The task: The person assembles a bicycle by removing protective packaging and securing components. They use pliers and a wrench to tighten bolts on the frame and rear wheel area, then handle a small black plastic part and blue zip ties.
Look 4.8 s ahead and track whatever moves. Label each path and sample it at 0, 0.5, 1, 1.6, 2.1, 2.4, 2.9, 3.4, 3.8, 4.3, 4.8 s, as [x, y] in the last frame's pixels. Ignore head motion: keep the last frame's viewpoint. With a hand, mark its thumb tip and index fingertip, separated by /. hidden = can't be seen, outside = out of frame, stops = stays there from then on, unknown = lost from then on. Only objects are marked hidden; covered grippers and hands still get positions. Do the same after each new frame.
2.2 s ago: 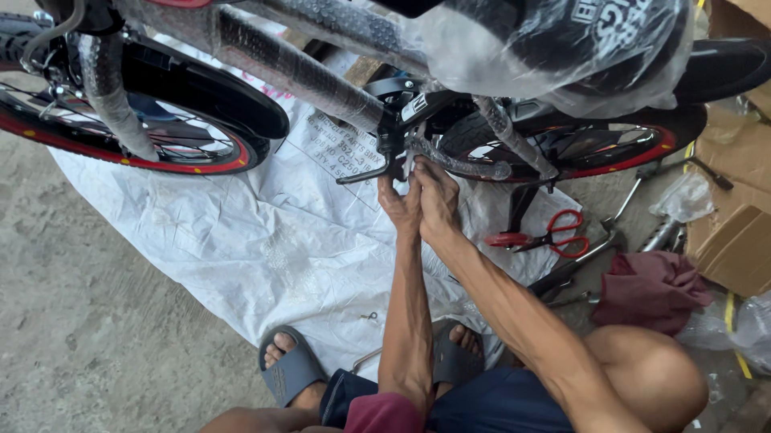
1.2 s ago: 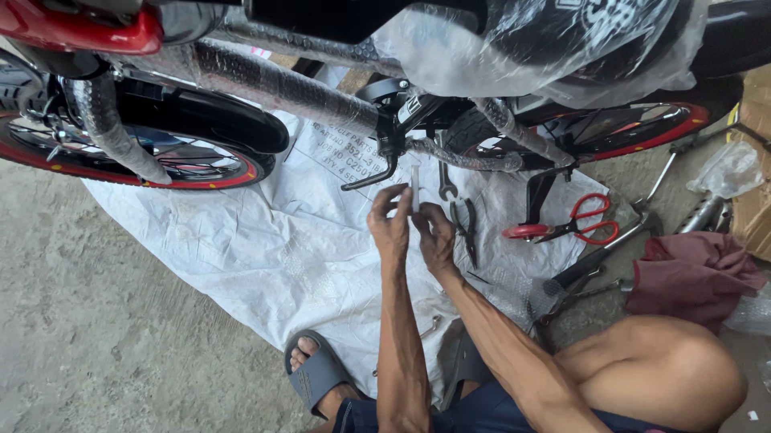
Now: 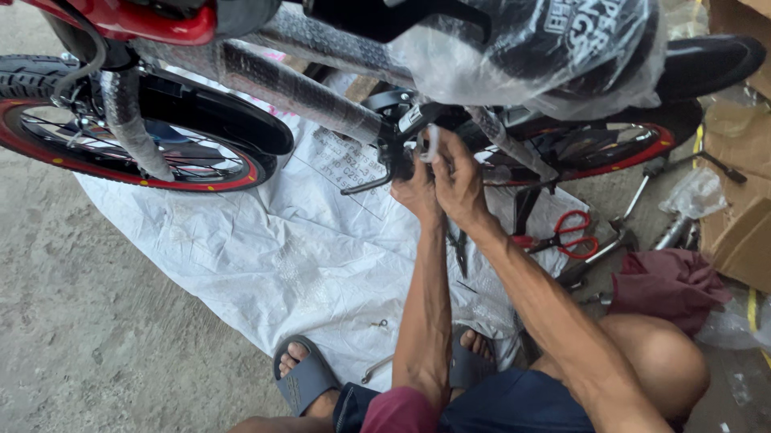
strip of clear tape: [431, 143] [429, 131] [417, 144] [416, 152] [417, 150] [429, 149] [416, 181] [413, 202] [423, 170] [457, 146] hidden
left hand: [420, 148]/[419, 150] [419, 143]/[418, 140] [419, 150]/[416, 149] [416, 148]/[412, 144] [419, 146]/[416, 148] [419, 154]/[420, 159] [419, 194]/[416, 200] [423, 233]/[417, 235] [456, 197]/[450, 194] [410, 185]/[396, 174] [426, 166]/[424, 155]
right hand: [432, 150]/[431, 126] [409, 163]/[419, 134] [415, 143]/[414, 117] [416, 142]/[415, 125] [418, 141]/[413, 131] [428, 132]/[425, 112] [430, 185]/[426, 172] [440, 182]/[427, 181] [406, 207]/[400, 186] [417, 178]/[418, 172] [419, 177]/[421, 170]

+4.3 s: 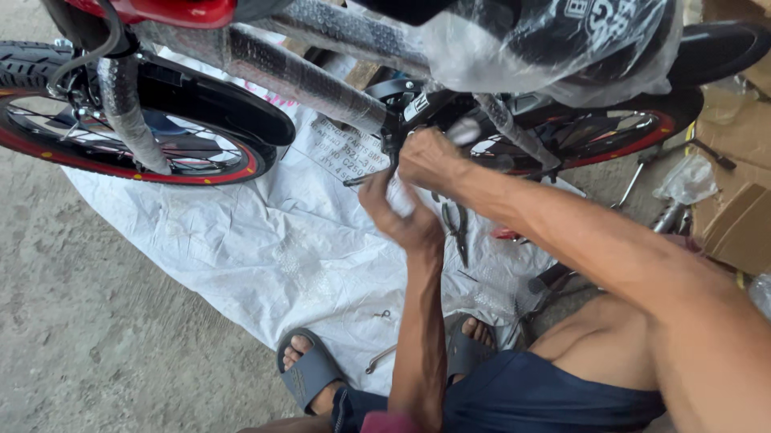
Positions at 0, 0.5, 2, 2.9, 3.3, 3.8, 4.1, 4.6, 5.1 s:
black and red children's bicycle: [390, 102] [390, 102] [308, 177] [235, 21] [286, 83] [318, 118] [344, 27] [331, 107] [331, 107]
piece of bubble wrap: hidden hidden hidden hidden hidden hidden [763, 225] [541, 277] [638, 305]
left hand: [414, 175]/[400, 163] [428, 155]/[424, 144] outside outside outside [606, 118]/[603, 75] [608, 78]/[598, 79] [548, 258]/[585, 242] [571, 258]/[566, 239]
right hand: [418, 168]/[419, 161] [421, 167]/[422, 160] [481, 110]/[495, 130] [487, 298]/[483, 307] [460, 303]/[474, 293] [284, 276]/[294, 236] [380, 263]/[364, 232] [485, 295]/[517, 290] [624, 311]/[646, 275]

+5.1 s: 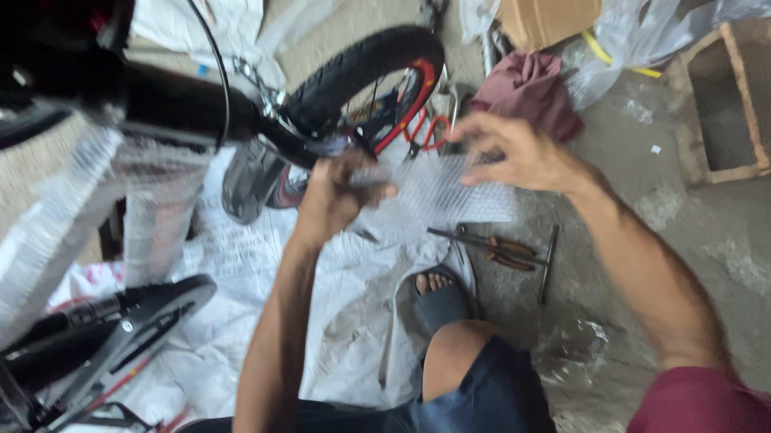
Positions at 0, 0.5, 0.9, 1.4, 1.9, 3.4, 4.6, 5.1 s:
piece of bubble wrap: [440, 192] [368, 210] outside [21, 429] outside outside outside outside
left hand: [393, 190]/[379, 179] [363, 188]/[374, 193] [176, 361]/[132, 351] [31, 393]/[31, 379] [67, 363]/[76, 351] [80, 423]/[58, 431] [97, 368]/[61, 368] [99, 381]/[87, 378]
right hand: [471, 184]/[460, 144] [402, 196]/[377, 185] [234, 305]/[193, 302] [129, 342]/[117, 334] [121, 360]/[120, 353] [112, 372]/[96, 379] [63, 359]/[62, 348] [54, 339]/[49, 336]

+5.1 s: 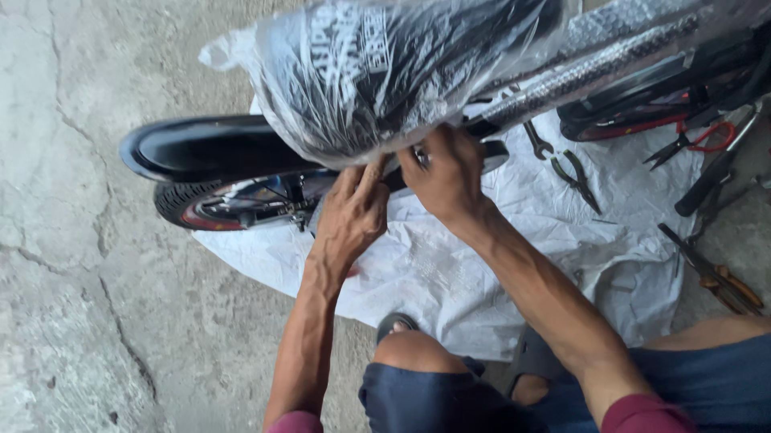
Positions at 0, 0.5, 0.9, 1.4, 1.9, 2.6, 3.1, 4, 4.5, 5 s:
piece of bubble wrap: [392, 166] [393, 160] [396, 154] [381, 160] [372, 164] [405, 149] [415, 148] [402, 144] [399, 144] [398, 152]
curled strip of clear tape: [529, 274] [529, 274] [529, 274] [529, 274] [529, 274] [529, 274] [529, 274] [529, 274] [529, 274] [504, 284]
left hand: [378, 196]/[376, 189] [405, 186]/[380, 141] [413, 173]/[391, 129] [360, 190]/[359, 172] [346, 190]/[348, 191] [394, 161]/[392, 132] [414, 152]/[409, 130] [400, 150]/[390, 139] [396, 156]/[389, 144] [403, 163]/[391, 147]
right hand: [404, 138]/[417, 132] [453, 133]/[445, 130] [409, 136]/[406, 124] [404, 132]/[405, 127] [407, 139]/[412, 124] [423, 141]/[420, 144] [429, 137]/[428, 137] [436, 143]/[420, 131] [472, 189]/[467, 177] [491, 296]/[496, 283]

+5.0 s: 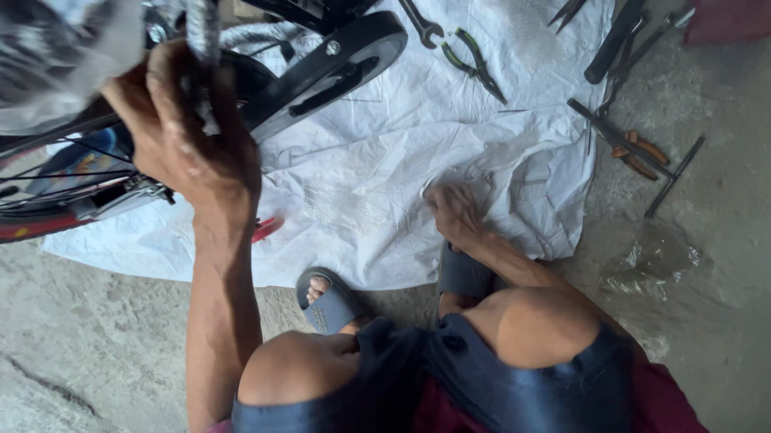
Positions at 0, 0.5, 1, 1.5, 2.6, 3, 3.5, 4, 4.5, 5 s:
piece of bubble wrap: [202, 54] [161, 80] [172, 71] [175, 72] [160, 74] [142, 70] [158, 73] [164, 65] [171, 64] [164, 68]
curled strip of clear tape: [436, 192] [355, 137] [306, 105] [254, 128] [237, 68] [213, 65] [231, 51] [228, 42] [268, 19] [319, 80]
left hand: [222, 72]/[182, 48] [253, 88]/[196, 28] [256, 95]/[216, 50] [231, 104]/[197, 69] [225, 65]/[202, 49] [255, 77]/[206, 43] [239, 78]/[210, 65] [243, 68]/[207, 63] [240, 68]/[200, 52] [243, 67]/[184, 20]
right hand: [427, 207]/[428, 194] [350, 119]/[335, 104] [313, 54]/[295, 49] [269, 71]/[250, 71] [280, 37]/[245, 20] [271, 44]/[252, 12] [278, 38]/[284, 11] [265, 43]/[252, 17] [323, 50]/[301, 39] [388, 112]/[387, 109]

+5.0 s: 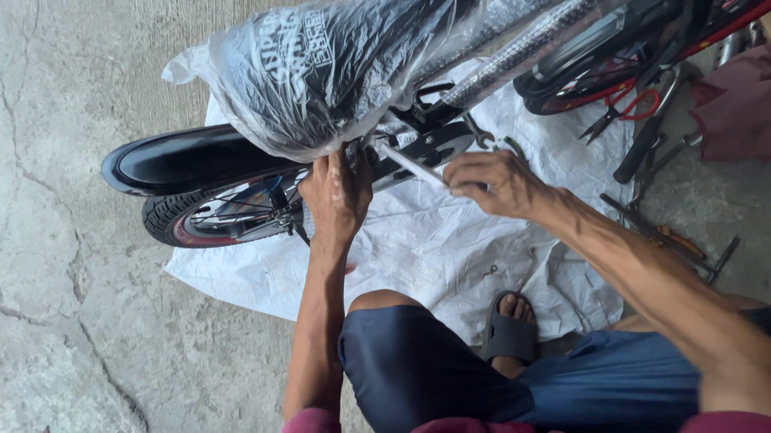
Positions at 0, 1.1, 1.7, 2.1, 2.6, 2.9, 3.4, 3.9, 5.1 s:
piece of bubble wrap: [355, 150] hidden [295, 192] [301, 183] [301, 183] [301, 183] [300, 189] [308, 181] [321, 183]
left hand: [363, 155]/[339, 128] [320, 133]/[330, 117] [326, 149]/[334, 142] [292, 254]/[302, 237] [314, 212]/[300, 187] [321, 208]/[316, 198] [327, 208]/[323, 195] [331, 193]/[323, 180] [305, 194]/[326, 168]
right hand: [454, 191]/[454, 189] [264, 201]/[265, 189] [358, 170]/[369, 130] [368, 156]/[386, 128] [394, 252]/[391, 241] [401, 230]/[400, 217] [348, 192]/[349, 187] [345, 219]/[336, 195] [357, 211]/[335, 186]

